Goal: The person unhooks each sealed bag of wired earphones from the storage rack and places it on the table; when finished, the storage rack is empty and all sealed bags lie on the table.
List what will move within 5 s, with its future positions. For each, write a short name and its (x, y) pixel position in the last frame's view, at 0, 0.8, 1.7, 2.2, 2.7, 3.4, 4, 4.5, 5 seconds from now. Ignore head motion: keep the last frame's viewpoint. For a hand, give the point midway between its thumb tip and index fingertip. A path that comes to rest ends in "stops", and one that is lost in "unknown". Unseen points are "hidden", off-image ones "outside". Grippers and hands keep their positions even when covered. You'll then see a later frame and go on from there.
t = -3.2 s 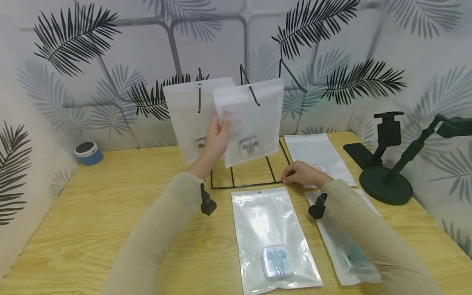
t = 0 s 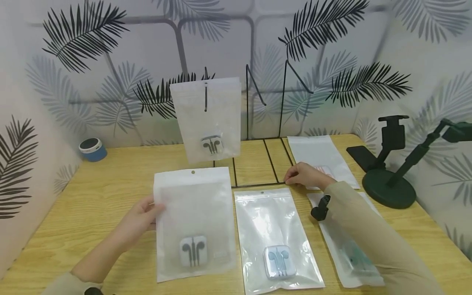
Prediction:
sealed bag of gray earphones: (195, 223) (200, 241) stops
sealed bag of black earphones: (209, 120) (209, 120) (209, 120) (209, 120) (209, 120) (212, 121) (212, 122) (211, 126) (209, 132)
left hand: (175, 195) (176, 219) (175, 223) (177, 200) (184, 143) (190, 118) (192, 116) (189, 115) (189, 119)

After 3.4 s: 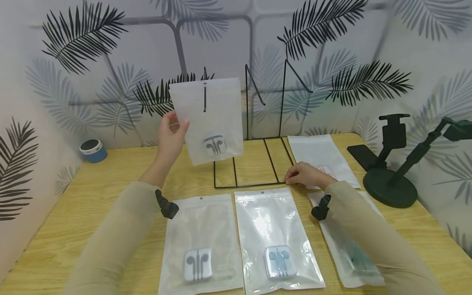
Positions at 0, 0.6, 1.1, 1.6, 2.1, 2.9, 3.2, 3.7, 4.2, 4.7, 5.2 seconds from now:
sealed bag of black earphones: (210, 121) (210, 123) (209, 126) (208, 132) (207, 138) (208, 151) (207, 153) (193, 161) (154, 172) (119, 196) (108, 229)
left hand: (189, 119) (191, 117) (188, 115) (189, 119) (188, 125) (186, 137) (185, 140) (171, 147) (135, 153) (105, 172) (104, 199)

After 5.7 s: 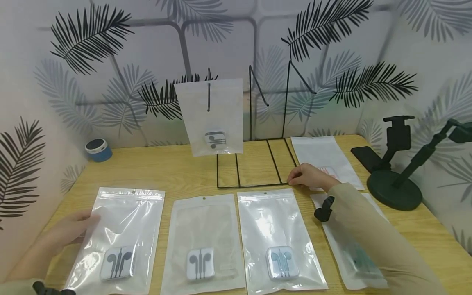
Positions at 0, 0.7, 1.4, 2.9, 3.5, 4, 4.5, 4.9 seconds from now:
sealed bag of black earphones: (212, 118) (212, 118) (212, 118) (212, 118) (212, 120) (212, 122) (212, 126) (212, 132)
left hand: (111, 210) (109, 216) (141, 157) (198, 129) (199, 133) (198, 135) (197, 141) (196, 146)

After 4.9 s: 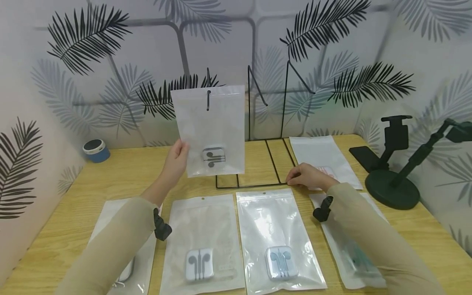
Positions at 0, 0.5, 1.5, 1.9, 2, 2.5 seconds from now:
sealed bag of black earphones: (211, 132) (210, 138) (211, 155) (198, 161) (190, 161) hidden
left hand: (195, 146) (192, 152) (192, 161) (181, 166) (173, 165) unknown

